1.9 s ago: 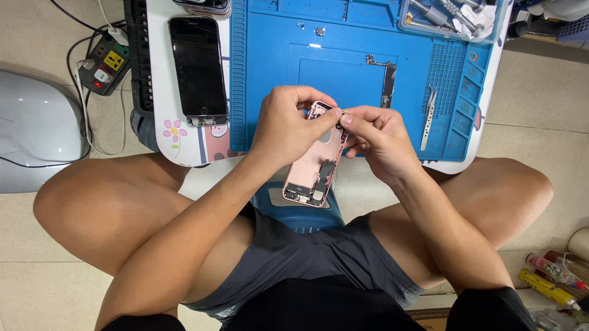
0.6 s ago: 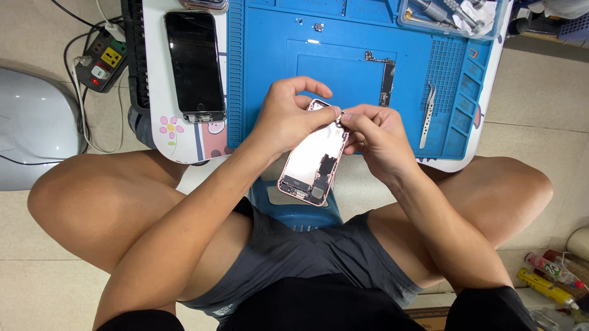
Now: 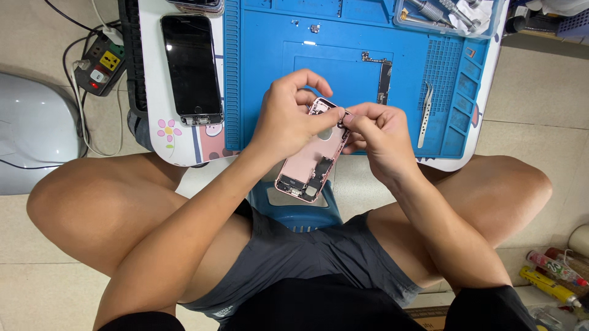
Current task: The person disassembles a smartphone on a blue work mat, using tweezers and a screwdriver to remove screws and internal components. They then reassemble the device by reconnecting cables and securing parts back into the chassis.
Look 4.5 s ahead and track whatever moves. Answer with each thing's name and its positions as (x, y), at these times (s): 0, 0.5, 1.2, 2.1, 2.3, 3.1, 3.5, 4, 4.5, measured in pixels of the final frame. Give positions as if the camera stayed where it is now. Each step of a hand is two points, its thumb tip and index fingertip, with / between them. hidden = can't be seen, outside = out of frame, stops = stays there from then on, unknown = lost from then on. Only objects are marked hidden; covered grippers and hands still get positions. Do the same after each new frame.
pink smartphone chassis: (314, 151) (322, 149) (318, 156) (317, 152) (317, 151) (315, 151) (314, 154) (319, 131) (326, 128)
left hand: (336, 115)/(329, 96) (352, 119)/(350, 104) (346, 119)/(340, 105) (348, 118)/(344, 100) (348, 118)/(343, 100) (345, 116)/(340, 100) (346, 118)/(337, 102) (326, 93)/(321, 82) (329, 94)/(325, 84)
right hand: (345, 118)/(339, 117) (357, 120)/(353, 116) (349, 121)/(344, 119) (350, 119)/(347, 116) (350, 119)/(347, 116) (347, 118)/(344, 116) (346, 119)/(343, 119) (345, 103)/(341, 98) (339, 96)/(340, 94)

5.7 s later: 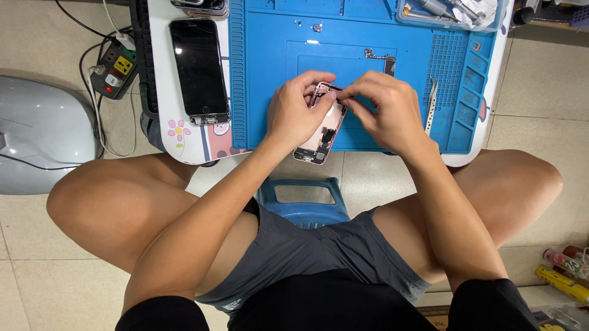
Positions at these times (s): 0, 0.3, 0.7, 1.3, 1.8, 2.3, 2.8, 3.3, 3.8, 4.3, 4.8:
right hand: (347, 96)/(341, 98) (345, 94)/(340, 96) (342, 93)/(342, 94) (346, 93)/(343, 90) (342, 93)/(340, 94) (339, 93)/(339, 92) (345, 92)/(349, 88) (341, 97)/(340, 87) stops

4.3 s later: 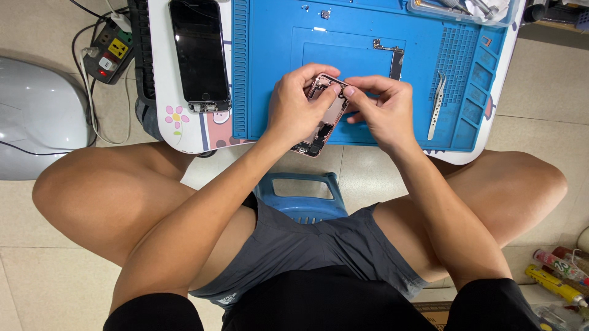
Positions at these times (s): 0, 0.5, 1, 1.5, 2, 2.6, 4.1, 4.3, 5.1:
pink smartphone chassis: (320, 116) (319, 117) (319, 117) (319, 118) (321, 116) (332, 116) (330, 113) (330, 112) (327, 134)
left hand: (334, 90)/(340, 73) (335, 94)/(338, 69) (333, 94)/(336, 68) (333, 93)/(338, 89) (338, 95)/(330, 91) (350, 97)/(359, 93) (345, 98)/(348, 92) (346, 96)/(348, 90) (350, 95)/(343, 81)
right hand: (346, 89)/(346, 82) (345, 89)/(346, 83) (345, 91)/(344, 84) (343, 91)/(343, 85) (346, 90)/(348, 84) (363, 96)/(363, 91) (353, 94)/(353, 91) stops

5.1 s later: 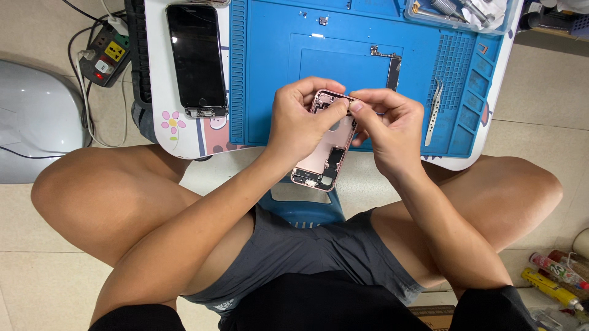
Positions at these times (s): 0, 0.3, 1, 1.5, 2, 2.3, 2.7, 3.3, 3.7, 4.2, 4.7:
pink smartphone chassis: (324, 141) (323, 138) (321, 136) (321, 136) (319, 139) (326, 137) (325, 132) (327, 118) (336, 115) (335, 122) (338, 120)
left hand: (347, 102)/(341, 89) (341, 97)/(336, 85) (344, 93)/(344, 86) (343, 100)/(341, 93) (337, 99)/(335, 88) (337, 89)/(338, 84) (328, 84)/(332, 81) (323, 75)/(330, 69) (326, 70)/(341, 61) (331, 77)/(348, 70) (337, 80)/(352, 69)
right hand: (353, 103)/(353, 96) (362, 98)/(353, 87) (360, 113)/(360, 83) (354, 102)/(350, 90) (340, 106)/(341, 100) (346, 102)/(345, 101) (344, 98)/(341, 97) (366, 75)/(367, 74) (365, 77)/(364, 68) (360, 85)/(360, 76) (365, 81)/(374, 71)

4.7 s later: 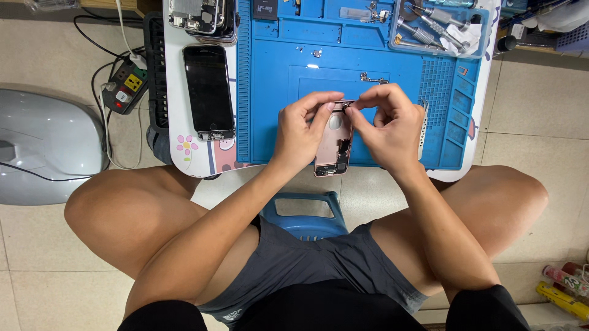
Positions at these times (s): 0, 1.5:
left hand: (330, 104)/(343, 95) (342, 109)/(339, 102)

